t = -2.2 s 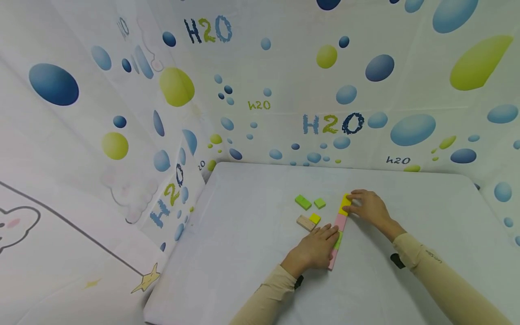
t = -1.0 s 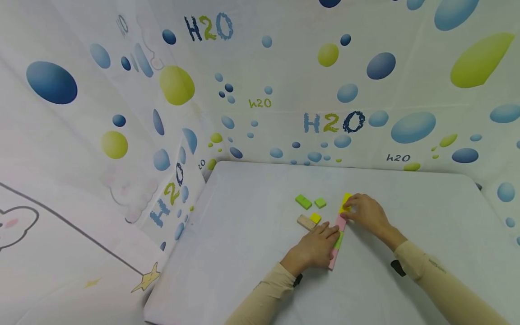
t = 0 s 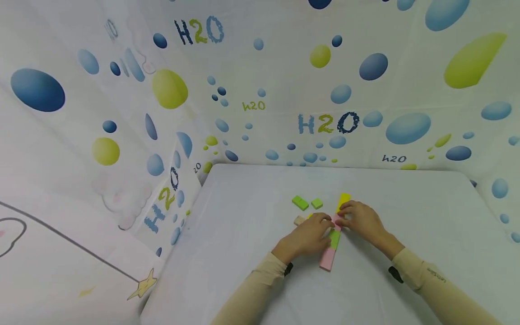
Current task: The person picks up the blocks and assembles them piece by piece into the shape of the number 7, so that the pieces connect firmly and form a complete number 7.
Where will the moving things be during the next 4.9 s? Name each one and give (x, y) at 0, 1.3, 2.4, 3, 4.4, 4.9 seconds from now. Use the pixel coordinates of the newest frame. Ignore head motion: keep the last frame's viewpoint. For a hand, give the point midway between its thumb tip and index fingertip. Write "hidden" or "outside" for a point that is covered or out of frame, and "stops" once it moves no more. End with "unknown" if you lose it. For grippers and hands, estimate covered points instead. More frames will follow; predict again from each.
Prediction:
small green square block: (317, 203) (317, 203) (323, 198) (327, 196) (339, 189) (342, 188)
left hand: (325, 232) (308, 204) (318, 198) (321, 194) (332, 186) (335, 185)

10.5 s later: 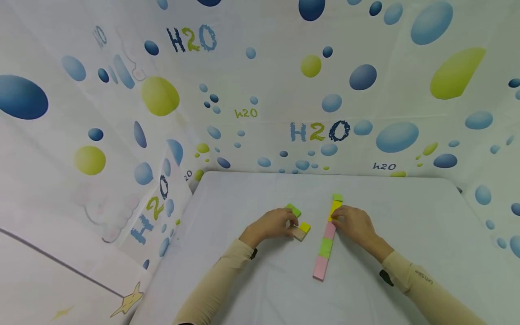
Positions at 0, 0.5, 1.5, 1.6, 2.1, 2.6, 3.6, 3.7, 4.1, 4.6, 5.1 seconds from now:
natural wood rectangular block: (297, 233) (297, 233) (297, 233) (297, 234) (297, 233) (295, 233) (290, 226) (289, 225) (281, 220) (275, 216) (274, 212)
left hand: (289, 231) (288, 232) (287, 231) (287, 231) (287, 231) (286, 231) (281, 224) (280, 223) (272, 217) (266, 215) (265, 212)

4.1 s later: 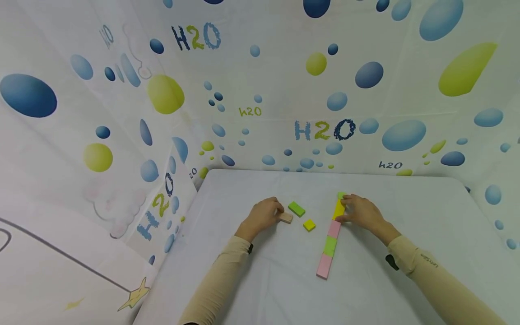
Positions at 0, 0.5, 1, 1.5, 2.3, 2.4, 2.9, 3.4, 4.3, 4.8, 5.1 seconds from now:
natural wood rectangular block: (284, 217) (279, 213) (277, 209) (278, 205) (281, 199) (282, 198) (287, 196) (292, 196) (301, 196) (307, 196) (310, 196)
left hand: (276, 214) (270, 212) (268, 209) (268, 203) (272, 197) (273, 197) (278, 196) (282, 195) (292, 195) (299, 195) (301, 195)

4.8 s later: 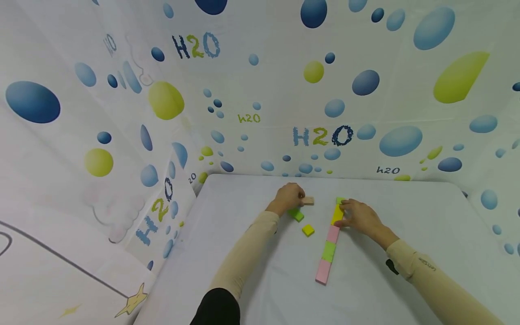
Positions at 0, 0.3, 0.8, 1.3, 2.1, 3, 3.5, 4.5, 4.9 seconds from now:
natural wood rectangular block: (306, 200) (309, 201) (314, 201) (318, 200) (324, 200) stops
left hand: (298, 200) (300, 200) (305, 200) (309, 200) (315, 199) (319, 199) (320, 199) (320, 199) (314, 197)

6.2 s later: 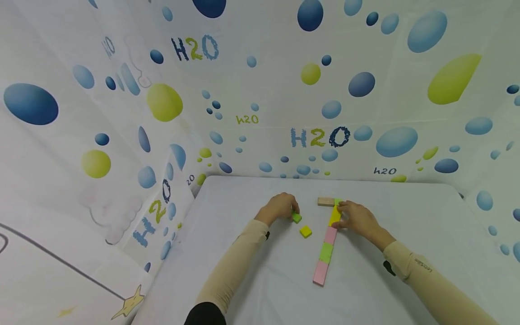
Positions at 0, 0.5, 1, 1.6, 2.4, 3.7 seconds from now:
green rectangular block: (296, 217) (296, 216) (297, 213) (301, 210) (305, 206) (311, 202)
left hand: (289, 216) (289, 216) (291, 213) (295, 209) (299, 205) (304, 201)

